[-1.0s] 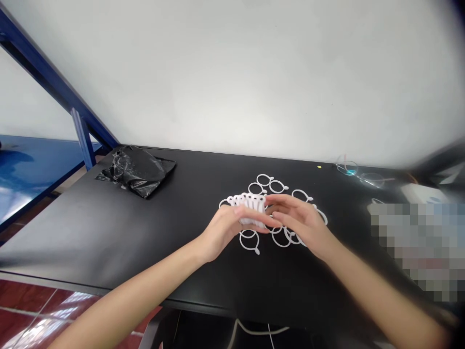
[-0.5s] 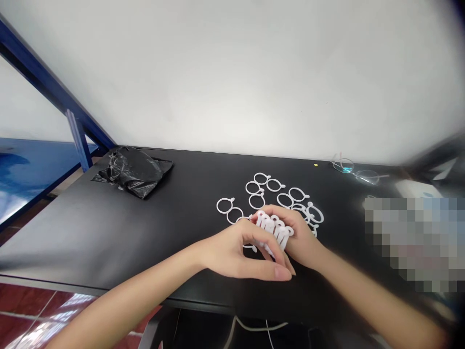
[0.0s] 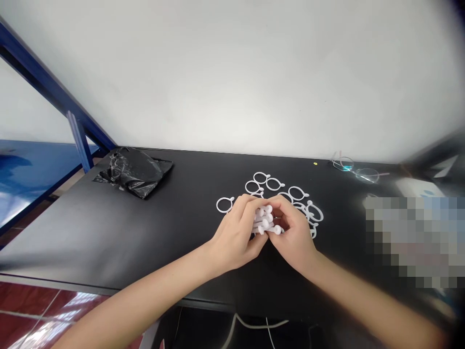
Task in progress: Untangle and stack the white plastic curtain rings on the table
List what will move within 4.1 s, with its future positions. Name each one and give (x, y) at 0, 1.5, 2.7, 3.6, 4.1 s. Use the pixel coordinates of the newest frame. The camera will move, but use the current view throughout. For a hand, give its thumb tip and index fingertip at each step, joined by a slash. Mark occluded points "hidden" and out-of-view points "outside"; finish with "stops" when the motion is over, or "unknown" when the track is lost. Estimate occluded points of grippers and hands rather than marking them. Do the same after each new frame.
bunch of white curtain rings: (265, 220) (260, 221) (253, 224) (257, 228) (260, 241)
left hand: (258, 229)/(270, 205) (264, 218)/(276, 203) (251, 222)/(253, 222) (251, 225)/(263, 220) (260, 228)/(274, 224)
right hand: (264, 223)/(263, 217) (245, 250)/(248, 229) (259, 224)/(249, 237) (254, 234)/(264, 253) (264, 230)/(286, 264)

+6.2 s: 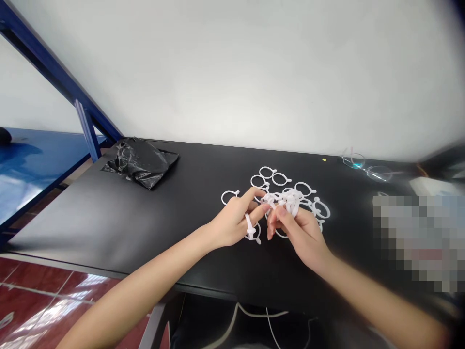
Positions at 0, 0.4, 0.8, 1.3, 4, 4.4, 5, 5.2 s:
bunch of white curtain rings: (285, 203) (279, 214) (282, 218) (275, 216) hidden hidden (221, 195) (201, 182)
left hand: (268, 206)/(268, 205) (261, 203)/(256, 207) (263, 209)/(251, 228) (268, 219)/(284, 207) unknown
right hand: (278, 207)/(272, 228) (259, 224)/(261, 236) (262, 229)/(265, 245) (266, 235)/(273, 253) (435, 245)/(408, 228) (442, 259)/(438, 235) (416, 204)/(424, 187) (384, 198)/(388, 180)

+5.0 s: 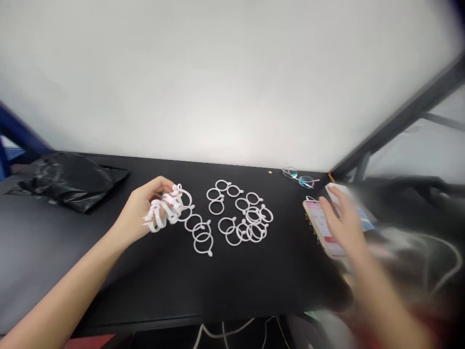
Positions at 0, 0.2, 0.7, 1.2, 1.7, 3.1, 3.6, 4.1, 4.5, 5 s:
bunch of white curtain rings: (166, 208) (146, 197) (158, 193) (148, 194) (135, 194) stops
bunch of white curtain rings: (198, 231) (198, 231) (198, 231) (198, 231) (198, 231) (202, 226) (197, 219) (194, 218) (196, 226) (200, 249)
small bunch of white curtain rings: (216, 201) (216, 201) (216, 201) (216, 201) (216, 201) (217, 201) (228, 205) (211, 191) (213, 198) (222, 222)
left hand: (175, 204)/(175, 195) (150, 198)/(153, 189) (157, 191)/(163, 184) (139, 187)/(150, 173) (154, 182)/(165, 177) (189, 225)/(197, 218) (194, 215)/(205, 217) (196, 208)/(207, 210) (195, 217)/(199, 217) (195, 244)/(198, 243)
right hand: (320, 200)/(325, 188) (297, 198)/(299, 184) (270, 215)/(268, 209) (268, 213)/(265, 210) (267, 210)/(263, 209) (221, 209)/(218, 212) (226, 207)/(225, 210) (215, 192)/(210, 193) (222, 202)/(217, 204) (226, 222)/(225, 226)

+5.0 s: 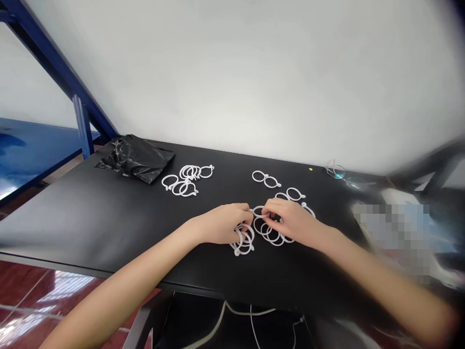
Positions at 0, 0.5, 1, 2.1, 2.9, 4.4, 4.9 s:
bunch of white curtain rings: (243, 238) (231, 217) (235, 223) (244, 221) (240, 217) stops
small bunch of white curtain rings: (261, 215) (261, 221) (282, 239) (254, 205) hidden hidden hidden
left hand: (238, 232)/(242, 232) (244, 204)/(241, 211) (251, 208)/(249, 208) (254, 216)/(260, 198) (261, 209)/(271, 196) (247, 222)/(257, 212) (248, 222)/(253, 216)
right hand: (267, 216)/(266, 220) (261, 216)/(259, 216) (282, 229)/(280, 230) (258, 207)/(261, 207) (254, 241)/(253, 214) (236, 233)/(233, 232) (242, 222)/(238, 232)

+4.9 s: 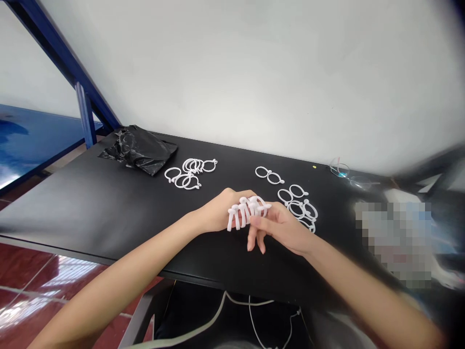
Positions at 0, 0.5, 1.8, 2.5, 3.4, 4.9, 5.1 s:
bunch of white curtain rings: (247, 211) (249, 212) (252, 227) (251, 231) (265, 209) (264, 216) (269, 219)
left hand: (251, 216)/(257, 211) (249, 215)/(250, 215) (253, 217)/(257, 216) (259, 225)/(258, 230) (250, 207)/(244, 216) (253, 211)/(256, 213) (253, 210)/(250, 217)
right hand: (247, 215)/(242, 225) (252, 216)/(256, 224) (258, 222)/(267, 251) (268, 242)/(279, 268) (257, 213)/(255, 232) (262, 214)/(255, 241) (265, 221)/(258, 244)

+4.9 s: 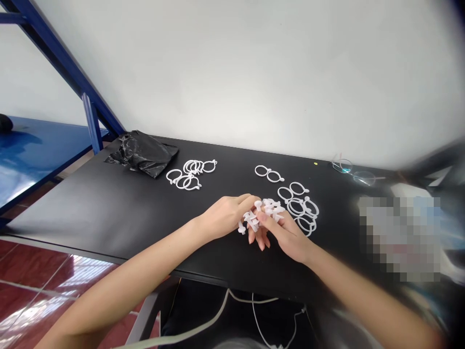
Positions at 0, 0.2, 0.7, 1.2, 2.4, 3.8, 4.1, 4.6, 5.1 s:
bunch of white curtain rings: (262, 214) (266, 216) (264, 213) (265, 202) (256, 199) (216, 179) (207, 183) stops
cluster of white curtain rings: (268, 174) (268, 174) (268, 174) (268, 174) (268, 174) (283, 169) (300, 188) (316, 209) (285, 196)
pair of white curtain rings: (277, 212) (277, 212) (277, 212) (277, 212) (277, 212) (277, 212) (278, 213) (274, 195) (254, 188)
left hand: (250, 209)/(254, 211) (250, 208)/(249, 215) (258, 218)/(264, 209) (249, 200)/(246, 205) (258, 201)/(253, 203) (224, 184)/(228, 174) (278, 211)/(290, 200) (272, 193)/(275, 195) (255, 182)/(258, 177)
right hand: (257, 212)/(253, 238) (260, 218)/(255, 241) (246, 227)/(248, 231) (253, 209)/(253, 221) (255, 204)/(249, 209) (282, 168)/(285, 170) (302, 187)/(302, 185) (323, 202)/(313, 199) (289, 192)/(289, 191)

